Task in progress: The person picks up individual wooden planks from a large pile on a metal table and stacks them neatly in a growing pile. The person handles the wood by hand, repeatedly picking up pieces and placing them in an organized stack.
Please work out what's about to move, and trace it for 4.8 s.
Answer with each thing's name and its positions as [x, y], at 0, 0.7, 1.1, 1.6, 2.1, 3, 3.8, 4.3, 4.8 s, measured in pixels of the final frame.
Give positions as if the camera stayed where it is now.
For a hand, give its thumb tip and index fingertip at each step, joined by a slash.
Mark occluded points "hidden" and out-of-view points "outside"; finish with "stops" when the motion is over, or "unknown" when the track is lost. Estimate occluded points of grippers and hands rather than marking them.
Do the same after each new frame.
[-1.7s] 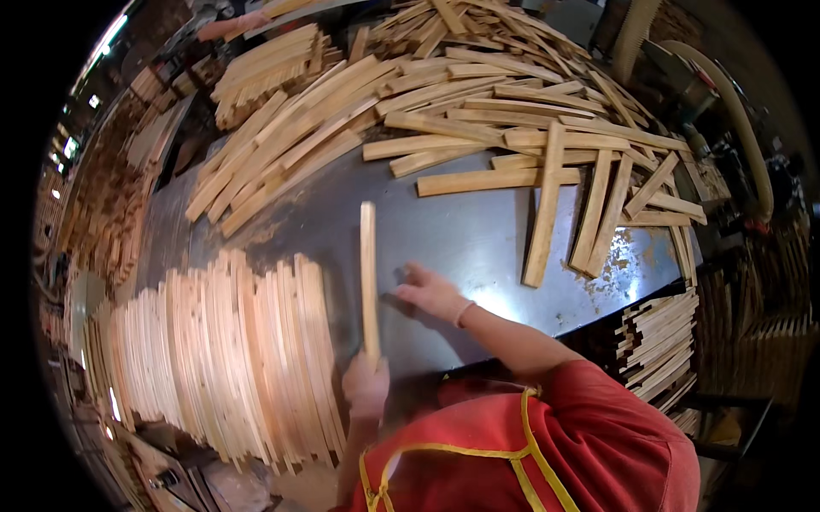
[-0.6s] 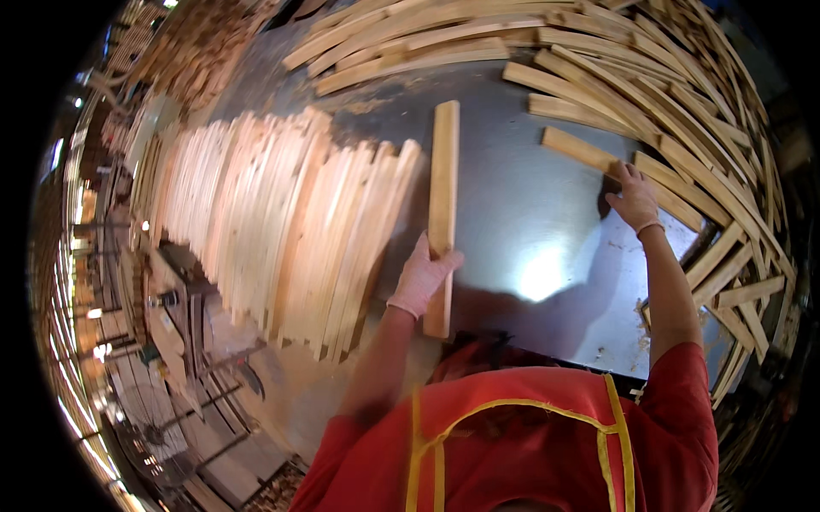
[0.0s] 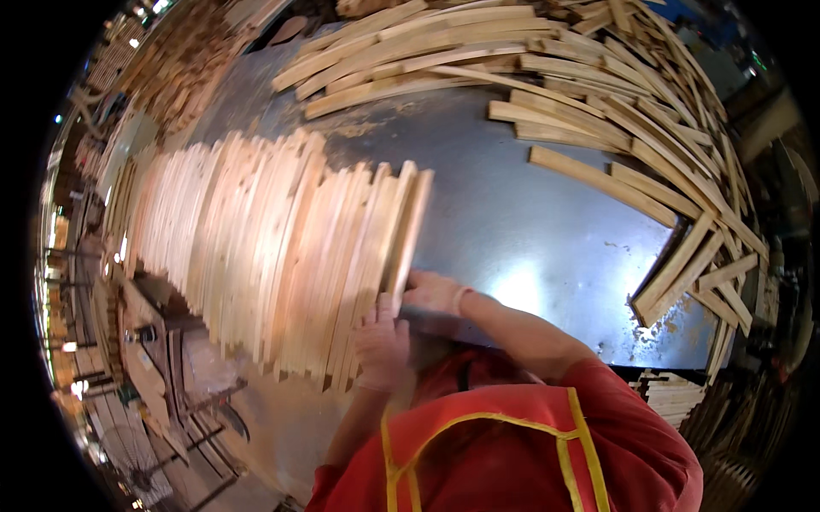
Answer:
wooden plank: [404, 266] [385, 269] [385, 269] [385, 269] hidden hidden hidden hidden hidden
wooden plank: hidden [644, 131] [621, 193] [463, 260] [409, 272] [409, 272] hidden hidden hidden
wooden plank: [685, 278] [685, 278] [685, 278] [685, 278] [656, 288] [482, 282] [406, 265] hidden hidden
wooden plank: [674, 262] [674, 262] [674, 262] [674, 262] [631, 266] [526, 272] [418, 269] hidden hidden
wooden plank: [656, 192] [656, 192] [656, 192] [656, 192] [656, 192] [656, 192] [607, 190] [535, 217] [445, 263]
wooden plank: hidden hidden hidden hidden hidden [678, 261] [678, 261] [669, 264] [532, 296]
wooden plank: hidden hidden hidden hidden hidden [692, 270] [692, 270] [684, 272] [552, 300]
left hand: [404, 322]/[381, 292] [373, 298]/[359, 266] [376, 291]/[359, 259] [450, 293]/[439, 269] [412, 291]/[400, 252] [458, 336]/[466, 316] [446, 330]/[436, 289] [514, 309]/[508, 264] [449, 334]/[444, 292]
right hand: [399, 301]/[399, 279] [643, 174]/[659, 147] [610, 241]/[634, 206] [469, 292]/[463, 273] [637, 287]/[659, 283] [526, 251]/[528, 250] [604, 257]/[625, 238] [658, 266]/[689, 259] [512, 323]/[532, 296]

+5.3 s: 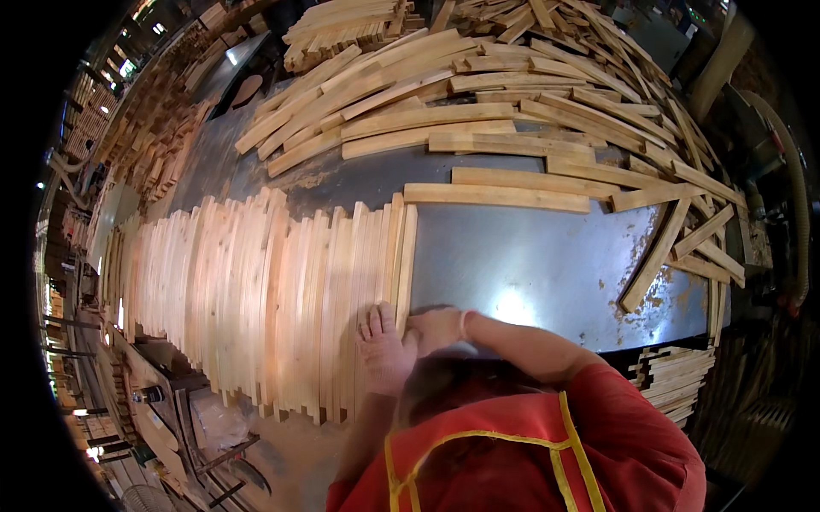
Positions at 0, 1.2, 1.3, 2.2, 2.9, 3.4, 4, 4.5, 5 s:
wooden plank: [405, 292] [403, 313] [403, 313] hidden hidden hidden hidden hidden hidden
wooden plank: [497, 196] [489, 266] [473, 287] [405, 311] hidden hidden hidden hidden hidden
wooden plank: [532, 183] [469, 256] [458, 275] [393, 306] hidden hidden hidden hidden hidden
wooden plank: [615, 174] [615, 174] [615, 174] [608, 184] [562, 181] [495, 306] [422, 308] hidden hidden
wooden plank: [656, 253] [656, 253] [656, 253] [656, 253] [656, 253] [656, 253] [616, 283] [550, 311] [478, 311]
wooden plank: hidden hidden hidden hidden hidden [662, 271] [658, 263] [610, 270] [531, 311]
left hand: [408, 334]/[383, 307] [474, 340]/[438, 306] [479, 352]/[444, 331] [411, 353]/[398, 326] [423, 354]/[403, 324] [451, 383]/[432, 349] [428, 331]/[408, 297] [441, 338]/[413, 302] [483, 388]/[471, 359]
right hand: [417, 351]/[413, 323] [481, 309]/[478, 294] [467, 323]/[466, 311] [600, 193]/[601, 153] [553, 193]/[552, 172] [485, 351]/[481, 340] [638, 244]/[657, 243] [576, 288]/[594, 275] [517, 327]/[520, 310]

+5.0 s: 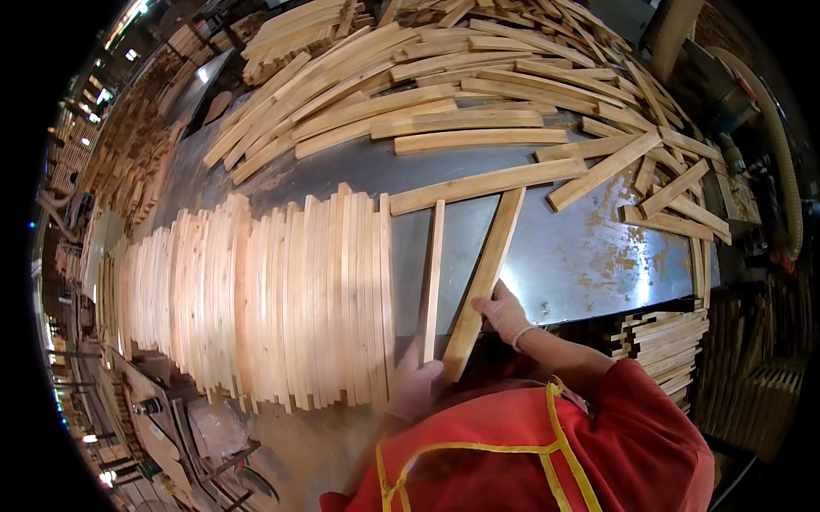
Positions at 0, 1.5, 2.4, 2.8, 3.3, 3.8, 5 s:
wooden plank: [433, 288] [388, 297] hidden hidden hidden hidden hidden
wooden plank: [486, 282] [410, 289] [410, 289] [410, 289] [410, 289] hidden hidden
wooden plank: [487, 184] [487, 184] [547, 141] [472, 159] [488, 244] [422, 294] [422, 294]
wooden plank: [605, 170] [605, 170] [605, 170] [546, 167] [563, 240] [546, 247] [478, 276]
left hand: [442, 364]/[430, 336] [416, 335]/[394, 305] [424, 322]/[406, 297] [422, 322]/[408, 296] [426, 319]/[406, 292] [435, 319]/[415, 287] [483, 375]/[460, 343]
right hand: [475, 300]/[479, 284] [550, 220]/[562, 208] [485, 174]/[485, 157] [527, 175]/[533, 155] [483, 279]/[484, 283] [574, 228]/[579, 224] [470, 302]/[474, 299]

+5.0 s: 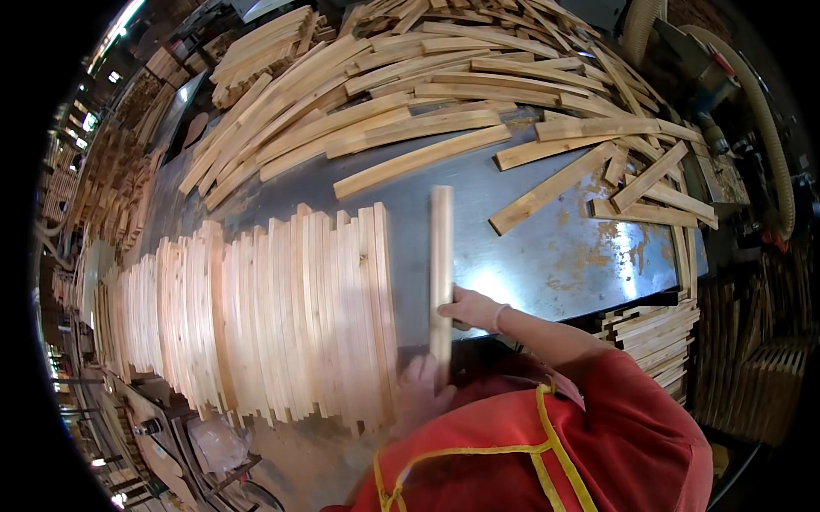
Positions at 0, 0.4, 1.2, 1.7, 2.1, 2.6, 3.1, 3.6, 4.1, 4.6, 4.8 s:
wooden plank: [441, 284] [397, 289] [397, 289] [397, 289] hidden hidden hidden hidden hidden hidden hidden
short wooden plank: [650, 177] [650, 177] [646, 179] [506, 5] outside outside stops
wooden plank: [597, 127] [597, 127] [597, 127] [597, 127] [519, 166] [517, 226] [438, 240] [457, 231] hidden hidden hidden
bundle of wooden planks: hidden hidden [372, 303] [372, 303] [372, 303] [372, 303] [390, 314] [415, 286] [296, 160] [276, 317] [264, 317]
left hand: [450, 384]/[427, 352] [417, 336]/[394, 305] [405, 341]/[389, 312] [408, 334]/[396, 311] [413, 338]/[397, 311] [414, 333]/[396, 312] [374, 402]/[379, 395] [401, 305]/[375, 309] [298, 222]/[228, 214] [258, 347]/[249, 327] [254, 345]/[244, 323]
right hand: [434, 311]/[441, 307] [503, 235]/[506, 222] [616, 185]/[616, 190] [548, 101]/[552, 80] [524, 177]/[518, 143] [491, 221]/[489, 210] [431, 266]/[436, 245] [449, 264]/[452, 256] [387, 158]/[386, 141] [338, 305]/[319, 281] [312, 298]/[310, 278]

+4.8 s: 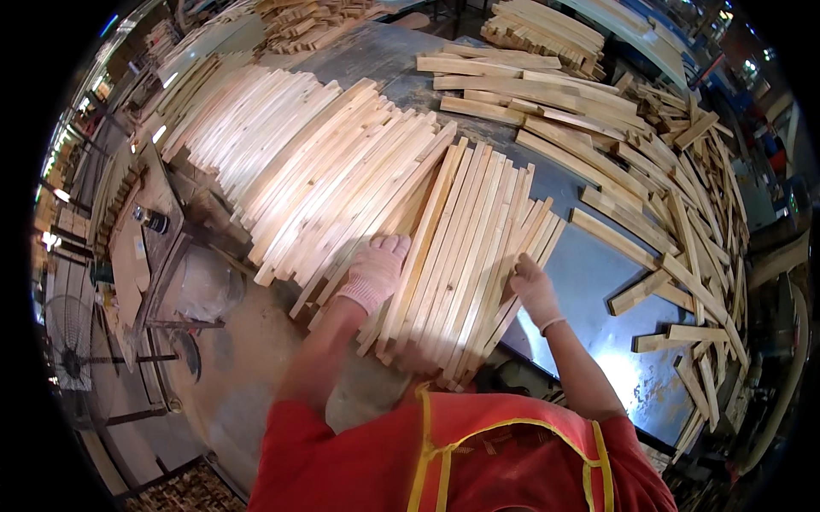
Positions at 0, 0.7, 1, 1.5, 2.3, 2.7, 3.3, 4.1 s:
bundle of wooden planks: [454, 256] [391, 197] [385, 200] [399, 199] stops
wooden plank: hidden hidden hidden [625, 203] [616, 204] [584, 288] [511, 298] [511, 298]
wooden plank: hidden hidden hidden [695, 255] [695, 255] [695, 255] [695, 255] [667, 202]
wooden plank: hidden hidden hidden [653, 287] [653, 287] [653, 287] [667, 304] [699, 289]
left hand: [397, 263]/[402, 235] [391, 245]/[377, 221] [390, 235]/[376, 217] [414, 212]/[409, 177] [500, 323]/[510, 301] [502, 323]/[510, 297] [502, 326]/[514, 294] [501, 324]/[517, 295]
right hand: [512, 279]/[516, 261] [477, 154]/[475, 141] [467, 141]/[463, 126] [470, 303]/[460, 281] [595, 197]/[596, 203] [561, 300]/[560, 294] [645, 266]/[662, 264] [610, 242]/[620, 228]

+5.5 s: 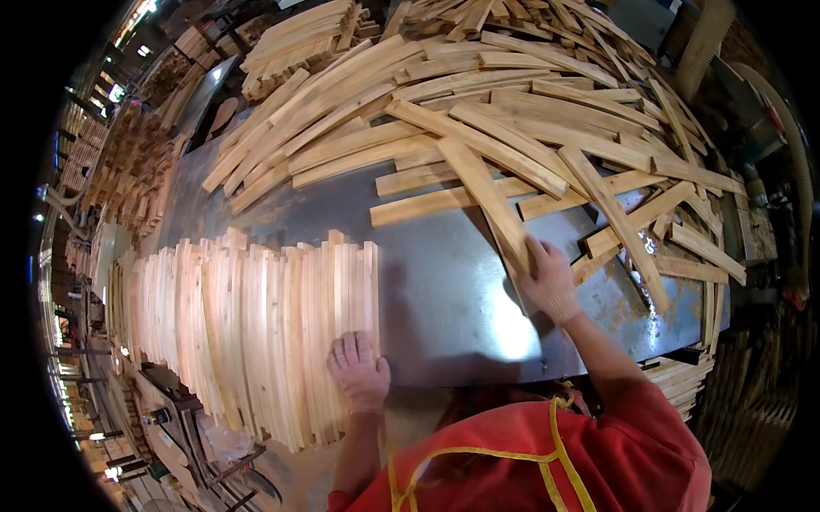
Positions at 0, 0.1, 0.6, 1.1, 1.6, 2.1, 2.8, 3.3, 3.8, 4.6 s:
wooden plank: [487, 198] [465, 186] [454, 262] [388, 348] [388, 344] [388, 344] hidden hidden hidden hidden
wooden plank: [510, 250] [504, 221] [458, 266] [372, 343] [371, 337] [371, 337] hidden hidden hidden hidden
wooden plank: hidden hidden [630, 279] [630, 279] [634, 226] [614, 252] [544, 123] [544, 123] [544, 123] hidden
wooden plank: [477, 143] [477, 143] [477, 143] [477, 143] [477, 143] [477, 143] [477, 143] [411, 175] [406, 170] [402, 322]
wooden plank: [523, 143] [523, 143] [523, 143] [523, 143] [523, 143] [523, 143] [450, 172] [451, 157] [431, 152] [489, 158]
left hand: [379, 360]/[359, 332] [380, 358]/[360, 330] [385, 356]/[365, 330] [397, 353]/[375, 323] [392, 358]/[372, 328] [396, 355]/[375, 324] [407, 359]/[383, 330] [405, 359]/[388, 333] [405, 360]/[389, 334] [430, 357]/[394, 325]
right hand: [525, 275]/[531, 235] [504, 244]/[510, 203] [466, 301]/[462, 277] [462, 327]/[464, 297] [626, 214]/[624, 219] [598, 241]/[594, 235] [493, 231]/[500, 215] [489, 247]/[502, 200] [464, 223]/[458, 178] [489, 334]/[490, 299]

